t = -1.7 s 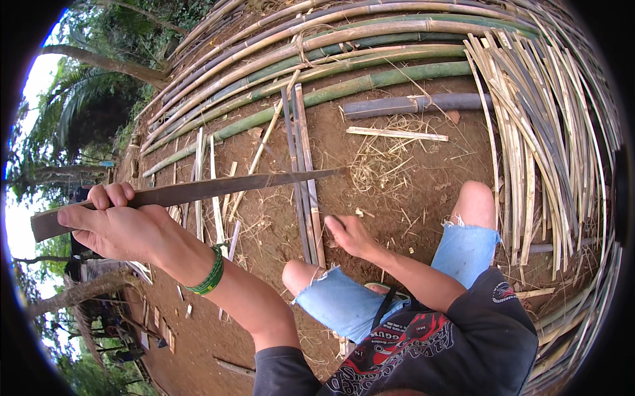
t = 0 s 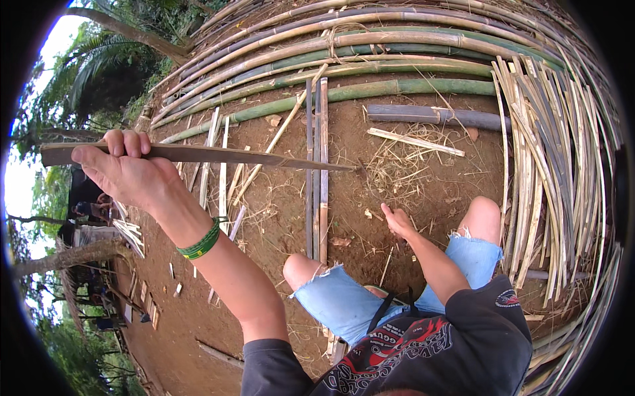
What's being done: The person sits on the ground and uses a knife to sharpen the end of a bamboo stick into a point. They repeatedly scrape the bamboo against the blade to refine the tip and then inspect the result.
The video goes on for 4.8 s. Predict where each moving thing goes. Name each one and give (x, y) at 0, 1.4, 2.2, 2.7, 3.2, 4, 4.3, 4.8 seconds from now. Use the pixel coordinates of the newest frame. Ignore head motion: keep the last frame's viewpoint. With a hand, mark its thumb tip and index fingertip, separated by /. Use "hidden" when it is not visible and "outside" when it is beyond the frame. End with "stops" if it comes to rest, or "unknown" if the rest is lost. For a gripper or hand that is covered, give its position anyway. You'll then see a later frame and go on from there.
dark flat bamboo slat: (268, 159) (274, 163) (292, 196) (283, 210) (267, 233) (264, 226) (267, 230) (267, 230)
machete with wooden handle: (370, 185) (283, 168) (309, 184) (293, 216) (327, 224) (367, 180) stops
left hand: (73, 154)/(96, 147) (66, 172)/(93, 151) (89, 295)/(110, 254) (127, 364)/(127, 288) (138, 352)/(145, 313) (161, 367)/(165, 336) (159, 362)/(167, 338) (160, 358)/(167, 330)
right hand: (383, 206)/(390, 222) (320, 243)/(326, 261) (341, 247)/(343, 263) (332, 270)/(337, 279) (344, 258)/(352, 270) (381, 199)/(389, 214) (378, 198)/(386, 213) (378, 206)/(387, 216)

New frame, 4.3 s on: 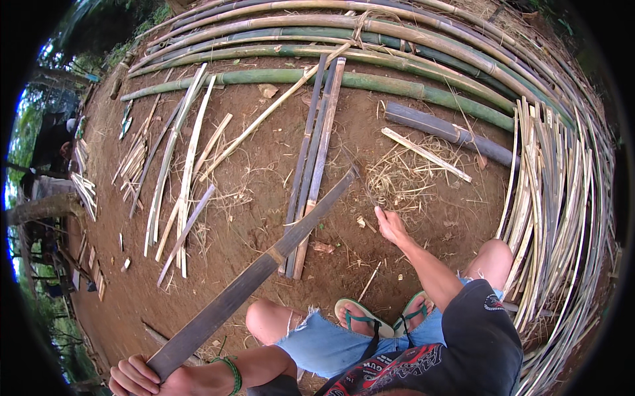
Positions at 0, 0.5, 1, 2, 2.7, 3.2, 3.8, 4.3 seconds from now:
dark flat bamboo slat: (276, 255) (278, 258) (285, 261) (259, 150) (272, 165) (284, 174) (289, 169) (297, 143)
machete with wooden handle: (366, 184) (367, 189) (381, 190) (388, 205) (396, 203) (394, 202) (394, 202) (401, 204)
right hand: (377, 208)/(381, 225) (375, 217)/(379, 227) (393, 214)/(395, 229) (399, 229)/(403, 239) (405, 227)/(409, 242) stops

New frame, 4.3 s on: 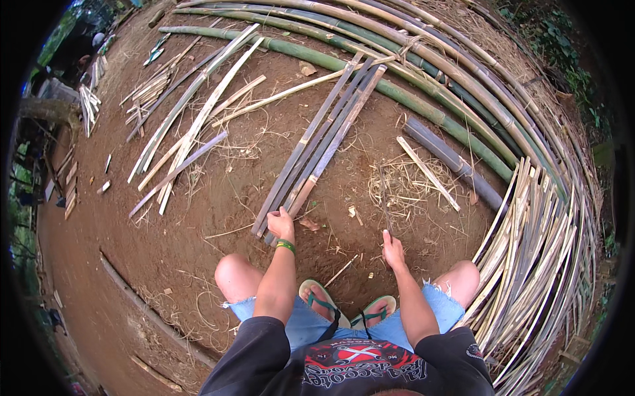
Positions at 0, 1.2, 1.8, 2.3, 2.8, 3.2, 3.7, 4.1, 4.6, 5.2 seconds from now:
machete with wooden handle: (385, 208) (371, 218) stops
thin bamboo strip, pale with a gray back: (498, 216) (498, 216) (491, 238) (506, 229) (546, 206) (526, 192) (499, 239) stops
left hand: (282, 207)/(278, 214) (372, 250)/(344, 235) (376, 253)/(346, 238) (378, 252)/(351, 238) (390, 251)/(358, 239) (376, 251)/(354, 239) (375, 251)/(350, 235) (373, 253)/(346, 235) (372, 250)/(340, 234) (364, 251)/(335, 230)
right hand: (385, 232)/(385, 246) (448, 281)/(457, 281) (459, 278)/(455, 277) (473, 282)/(470, 278) (525, 253)/(528, 242) (511, 238)/(513, 228) (470, 278)/(468, 277) (483, 275)/(491, 274) (490, 291)/(493, 290) (505, 287)/(507, 287)

